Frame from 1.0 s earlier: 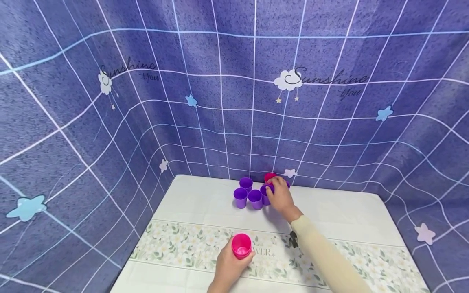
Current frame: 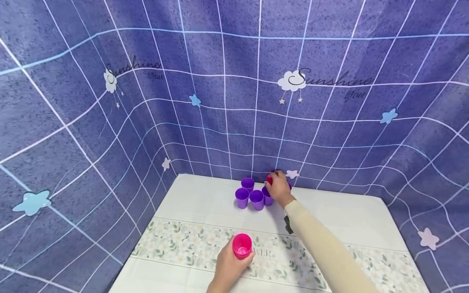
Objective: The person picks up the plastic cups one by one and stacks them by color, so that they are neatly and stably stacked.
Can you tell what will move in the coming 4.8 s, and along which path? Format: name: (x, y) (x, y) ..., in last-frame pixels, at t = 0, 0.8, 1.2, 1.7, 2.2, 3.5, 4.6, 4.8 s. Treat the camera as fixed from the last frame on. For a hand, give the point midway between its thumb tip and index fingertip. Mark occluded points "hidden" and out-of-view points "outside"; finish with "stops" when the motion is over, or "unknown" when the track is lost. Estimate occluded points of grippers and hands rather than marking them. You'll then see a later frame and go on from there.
pink plastic cup: (270, 180) (270, 177) (269, 176) (269, 172) (264, 176) (251, 228) (242, 245) (242, 245)
right hand: (263, 179) (263, 184) (265, 181) (266, 175) (266, 179) (258, 221) (232, 246) (231, 246)

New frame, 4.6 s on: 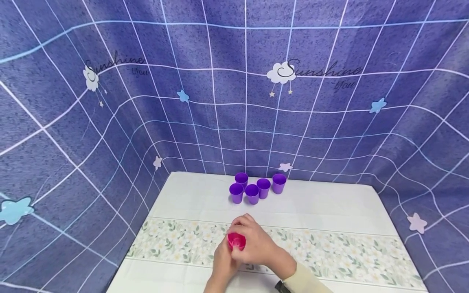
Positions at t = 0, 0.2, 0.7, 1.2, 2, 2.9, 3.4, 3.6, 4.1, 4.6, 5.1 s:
stack of pink plastic cups: hidden hidden hidden (227, 245) (217, 240) stops
pink plastic cup: (237, 241) (237, 241) (238, 239) (228, 234) (215, 230) stops
purple plastic cup: (252, 194) (252, 194) (252, 194) (252, 194) (252, 194) (248, 192) (250, 195) (250, 199) (254, 208) (255, 219) (256, 228)
left hand: (233, 240) (234, 240) (234, 239) (227, 234) (217, 232) (214, 244) (213, 261) (222, 269) (241, 257) (242, 247) (245, 242)
right hand: (226, 242) (226, 243) (227, 240) (227, 234) (244, 207) (242, 193) (244, 195) (245, 198) (249, 206) (249, 216) (247, 227)

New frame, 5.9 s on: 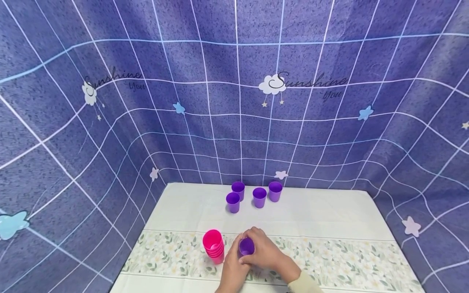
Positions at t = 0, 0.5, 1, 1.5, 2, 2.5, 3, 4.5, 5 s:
purple plastic cup: (259, 198) (259, 198) (259, 198) (259, 198) (259, 198) (259, 198) (260, 198) (259, 216) (261, 217)
right hand: (235, 251) (237, 249) (239, 245) (241, 237) (243, 230) (250, 211) (255, 204) (252, 214) (253, 214)

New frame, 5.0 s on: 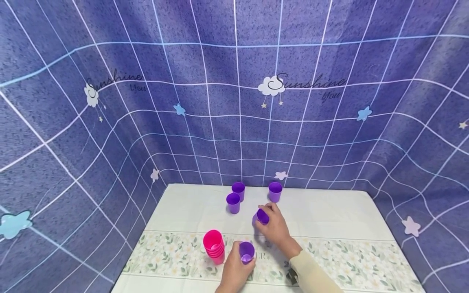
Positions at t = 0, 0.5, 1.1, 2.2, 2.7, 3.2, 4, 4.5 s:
purple plastic cup: (261, 217) (256, 224) (251, 230) (249, 241) (246, 245) stops
right hand: (252, 214) (252, 216) (249, 220) (236, 239) (232, 248) stops

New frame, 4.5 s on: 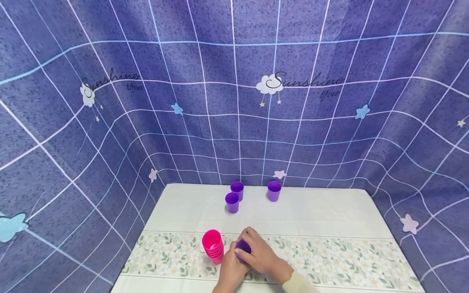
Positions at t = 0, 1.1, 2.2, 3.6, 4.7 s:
right hand: (231, 246) (232, 247) (235, 227) (229, 206) (232, 206)

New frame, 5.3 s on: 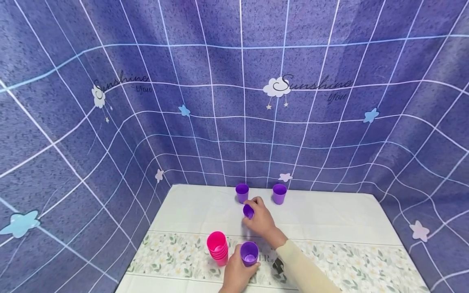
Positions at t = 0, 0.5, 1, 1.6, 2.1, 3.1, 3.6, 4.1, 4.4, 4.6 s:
purple plastic cup: (248, 213) (251, 214) (252, 216) (253, 225) (250, 238) (250, 250) stops
left hand: (249, 256) (250, 257) (249, 257) (249, 256) (249, 256) (246, 256) (246, 255) (247, 251) (247, 247) (246, 245)
right hand: (240, 210) (242, 211) (243, 209) (243, 218) (239, 233) (238, 250) (236, 252) (234, 252) (236, 248) (237, 246)

